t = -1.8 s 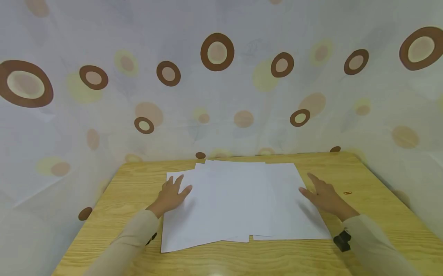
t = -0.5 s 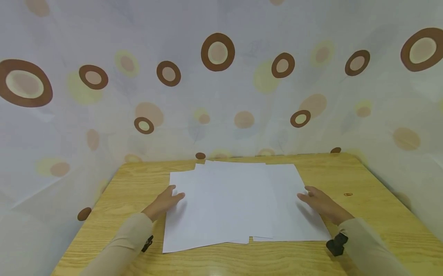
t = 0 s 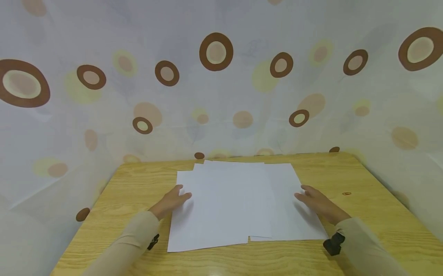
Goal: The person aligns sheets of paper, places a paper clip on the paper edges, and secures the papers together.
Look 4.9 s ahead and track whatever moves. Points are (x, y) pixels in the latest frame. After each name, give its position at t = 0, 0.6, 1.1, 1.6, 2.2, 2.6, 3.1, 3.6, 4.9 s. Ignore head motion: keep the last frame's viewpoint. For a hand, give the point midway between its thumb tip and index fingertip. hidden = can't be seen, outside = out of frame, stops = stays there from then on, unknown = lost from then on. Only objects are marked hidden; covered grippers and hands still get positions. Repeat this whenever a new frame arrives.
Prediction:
left hand: (192, 188) (185, 200) unknown
right hand: (301, 188) (307, 193) (303, 195) (297, 195) (293, 197) (294, 192) (297, 188) (294, 189) (289, 194)

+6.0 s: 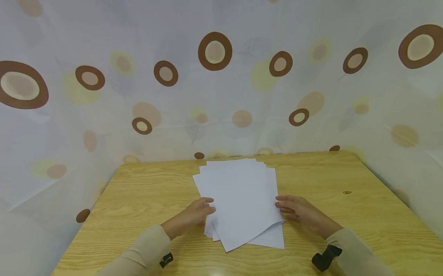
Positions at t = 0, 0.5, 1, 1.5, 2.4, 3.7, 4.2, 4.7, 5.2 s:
stack of white paper sheets: (240, 202) (240, 202) (240, 202) (240, 201) (241, 201) (242, 200) (243, 196) (242, 193) (241, 192)
left hand: (220, 202) (212, 198) (211, 196) (213, 194) (215, 196) (217, 197) (218, 195) (214, 193) (215, 196)

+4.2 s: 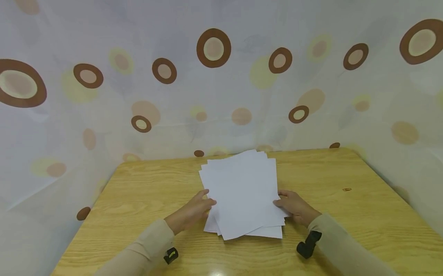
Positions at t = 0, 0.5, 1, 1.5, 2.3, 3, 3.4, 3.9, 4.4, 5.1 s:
stack of white paper sheets: (242, 194) (242, 191) (241, 190) (240, 195) (243, 189) (245, 182) (245, 168) (248, 148) (246, 146) (246, 157)
left hand: (217, 193) (214, 191) (214, 194) (219, 199) (221, 195) (222, 183) (221, 172) (221, 163) (220, 163) (222, 171)
right hand: (278, 195) (277, 194) (276, 195) (275, 196) (275, 190) (277, 181) (277, 171) (282, 162) (281, 164) (278, 174)

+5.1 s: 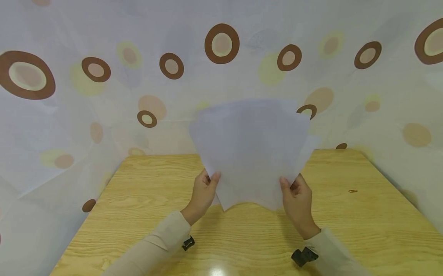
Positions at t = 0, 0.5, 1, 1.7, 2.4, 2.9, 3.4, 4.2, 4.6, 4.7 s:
stack of white paper sheets: (251, 156) (253, 163) (252, 165) (252, 157) (252, 168) (251, 169) (253, 164) (255, 177) stops
left hand: (226, 169) (228, 173) (230, 177) (230, 172) (232, 181) (231, 181) (232, 178) (235, 167) (238, 158) (239, 158)
right hand: (284, 174) (282, 182) (281, 183) (282, 177) (278, 180) (278, 180) (281, 176) (288, 167) (289, 160) (288, 160)

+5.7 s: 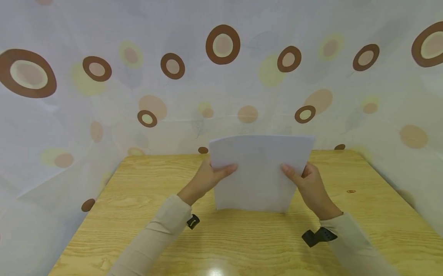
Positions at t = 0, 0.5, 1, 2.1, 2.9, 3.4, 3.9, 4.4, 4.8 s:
left hand: (240, 160) (243, 156) (242, 158) (240, 143) (243, 152) (244, 152) (243, 155) stops
right hand: (284, 163) (284, 161) (282, 161) (286, 147) (274, 133) (263, 139) (305, 140) (308, 152) (295, 183)

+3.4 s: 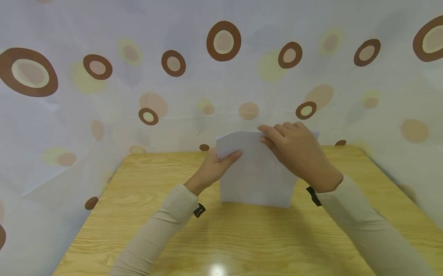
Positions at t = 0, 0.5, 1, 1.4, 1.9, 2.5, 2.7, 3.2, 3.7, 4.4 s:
small red paper clip: (354, 186) (354, 186) (354, 186) (354, 186) (354, 186) (354, 186) (353, 186) (353, 187) (353, 188) (329, 201)
right hand: (265, 136) (307, 137) (310, 149) (296, 179) (297, 188) (306, 183) (330, 175) (343, 188) (343, 191) (323, 210)

